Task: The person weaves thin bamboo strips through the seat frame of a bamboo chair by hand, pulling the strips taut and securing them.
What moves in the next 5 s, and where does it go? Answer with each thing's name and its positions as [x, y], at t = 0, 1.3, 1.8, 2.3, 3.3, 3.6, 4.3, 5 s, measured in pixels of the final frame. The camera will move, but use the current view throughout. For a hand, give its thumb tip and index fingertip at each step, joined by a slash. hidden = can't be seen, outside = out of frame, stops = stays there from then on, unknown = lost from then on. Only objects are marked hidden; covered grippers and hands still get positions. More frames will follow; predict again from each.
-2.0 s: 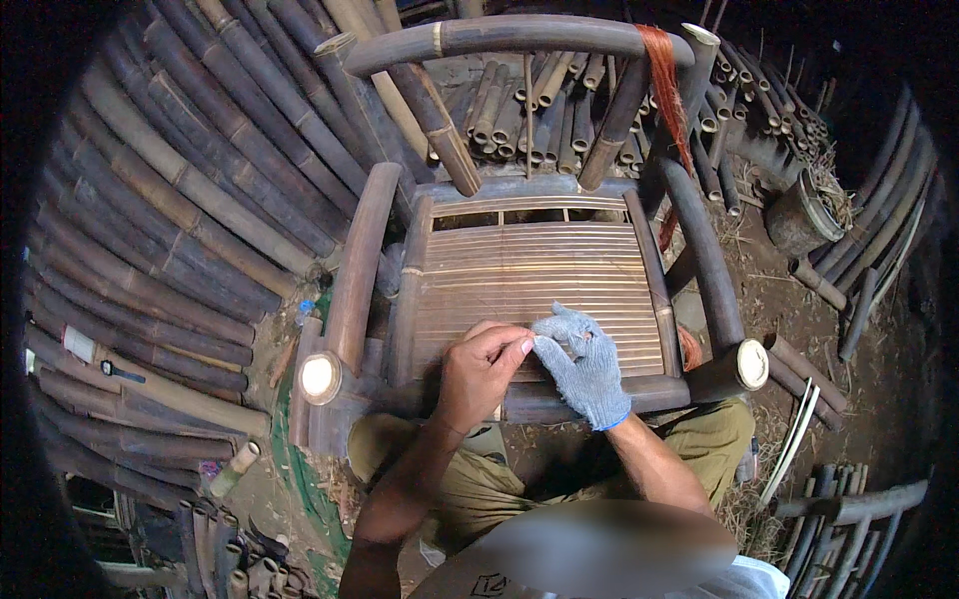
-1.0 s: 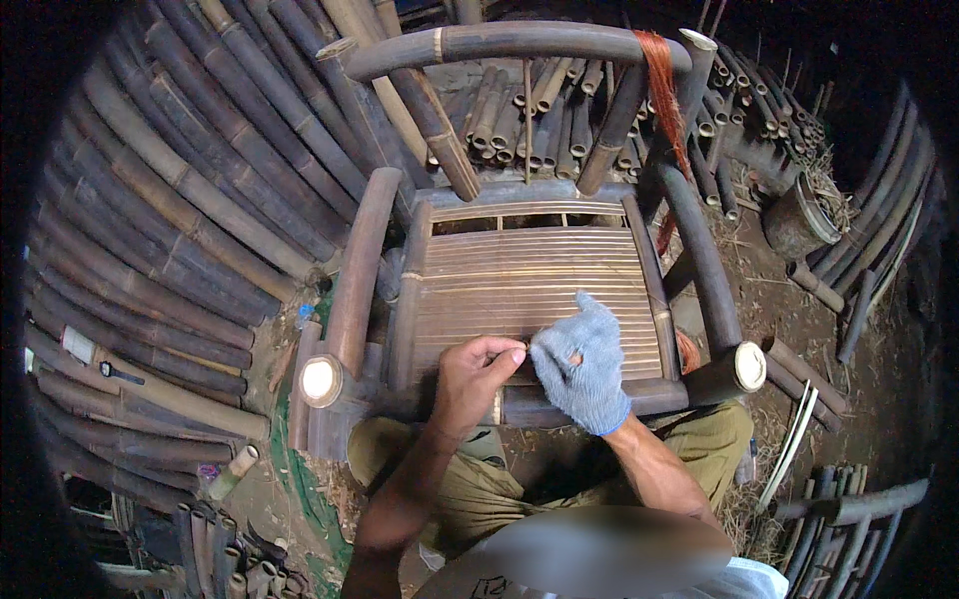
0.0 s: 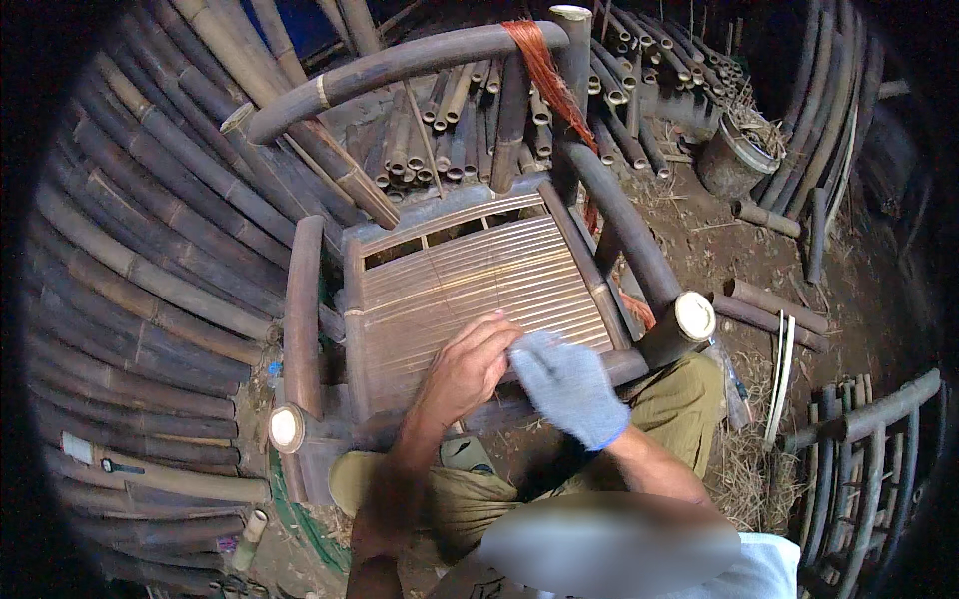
bundle of orange binding strips: [554, 90] [551, 96] [558, 106] [551, 115] [562, 175] [572, 118] stops
thin orange binding strand: [487, 307] [470, 352] hidden hidden [473, 366] stops
thin orange binding strand: hidden hidden hidden hidden [584, 310] [586, 343] [565, 426] [555, 457]
left hand: [496, 356]/[513, 334] [466, 388]/[461, 385] [552, 159]/[559, 162] [542, 171]/[552, 177] [150, 516]/[153, 519] [198, 559]/[183, 562] [570, 390]/[593, 397] [355, 287]/[369, 279]
right hand: [519, 359]/[524, 356] [579, 122]/[583, 124] [601, 167]/[593, 172] [615, 173]/[608, 177] [590, 345]/[592, 338] [592, 391]/[591, 389] [551, 530]/[555, 526] [600, 493]/[589, 479]

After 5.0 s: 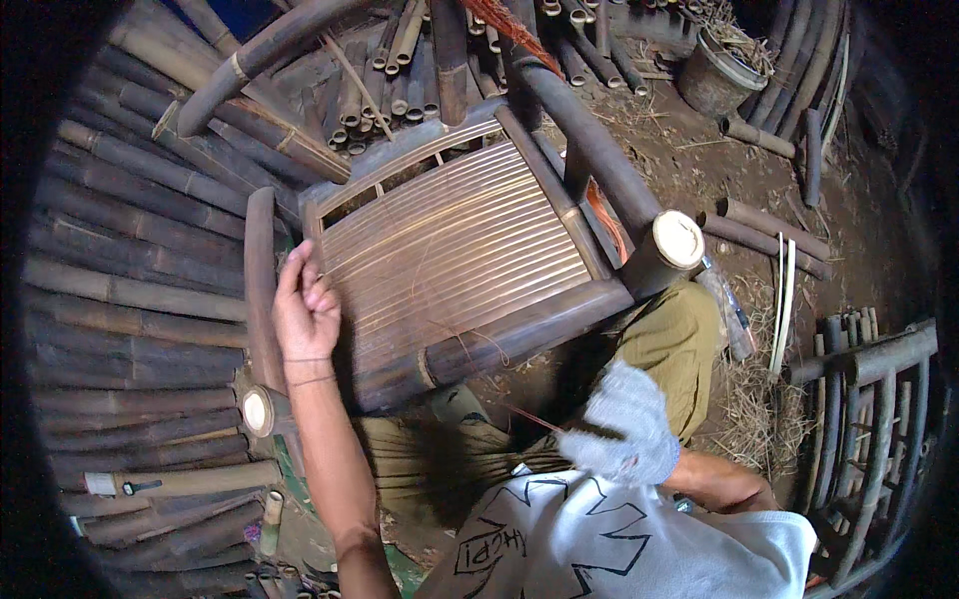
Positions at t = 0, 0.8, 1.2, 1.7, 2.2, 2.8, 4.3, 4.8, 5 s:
thin orange binding strand: [524, 415] [538, 347] [532, 348] [505, 404] [491, 415] [526, 419] hidden [455, 418] [447, 415]
left hand: [295, 254]/[310, 242] [530, 361]/[538, 358] [508, 352]/[523, 357] [478, 382]/[485, 384] [460, 415]/[463, 416] [508, 450]/[512, 459] [353, 447]/[382, 453] [290, 392]/[312, 412] [290, 381]/[312, 401]
right hand: [581, 452]/[566, 439] [560, 368]/[560, 351] [557, 323]/[556, 304] [566, 403]/[566, 388] [566, 388]/[566, 366] [569, 417]/[565, 408] [597, 412]/[591, 395] [554, 415]/[553, 397] [527, 417]/[520, 413]

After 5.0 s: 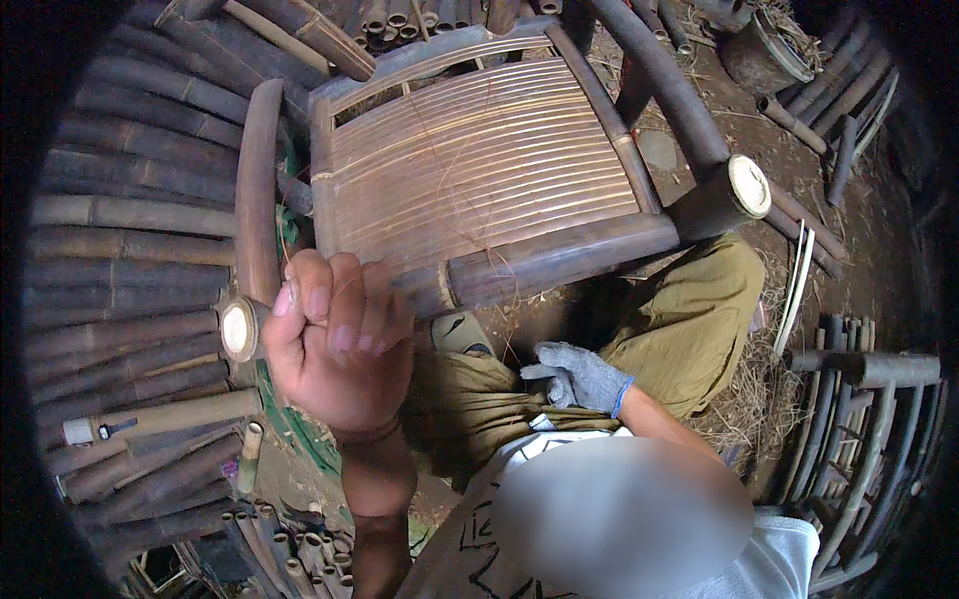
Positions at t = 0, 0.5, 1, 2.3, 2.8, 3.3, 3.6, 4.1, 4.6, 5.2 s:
thin orange binding strand: [502, 337] [462, 309] [440, 312] [537, 326] [573, 317] [563, 319] [566, 298] [578, 297] [566, 326] [578, 324]
left hand: [282, 281]/[311, 309] [277, 272]/[313, 310] [211, 303]/[309, 363] [544, 376]/[533, 383] [552, 339]/[563, 320] [561, 298]/[575, 290] [567, 313]/[581, 312] [554, 333]/[555, 313] [567, 295]/[577, 274] [580, 327]/[581, 313]
right hand: [546, 354]/[533, 350] [548, 342]/[571, 281] [595, 342]/[547, 219] [553, 339]/[535, 309] [554, 378]/[542, 372] [547, 397]/[542, 401] [553, 390]/[547, 347] [579, 338]/[569, 331] [573, 354]/[567, 352] [568, 356]/[565, 351]

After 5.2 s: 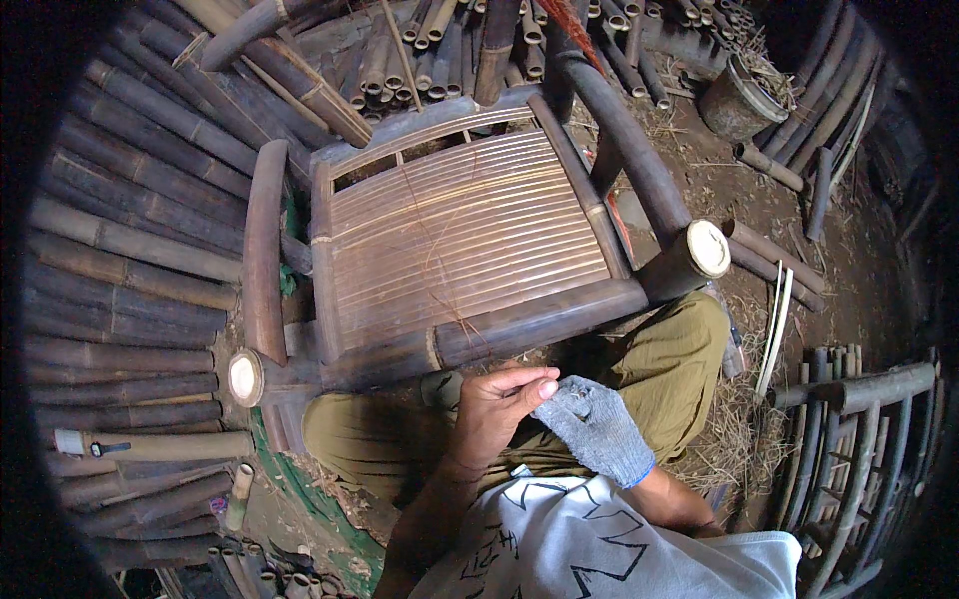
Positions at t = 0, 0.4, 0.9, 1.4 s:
thin orange binding strand: [441, 292] [441, 292] [441, 292] [410, 285]
thin orange binding strand: [551, 383] [466, 400] [402, 370] [395, 344]
left hand: [552, 386]/[554, 373] [378, 360]/[395, 360] [362, 381]/[359, 379] [367, 364]/[381, 357]
right hand: [542, 412]/[540, 408] [523, 462]/[516, 440] [506, 298]/[530, 298] [421, 313]/[426, 303]

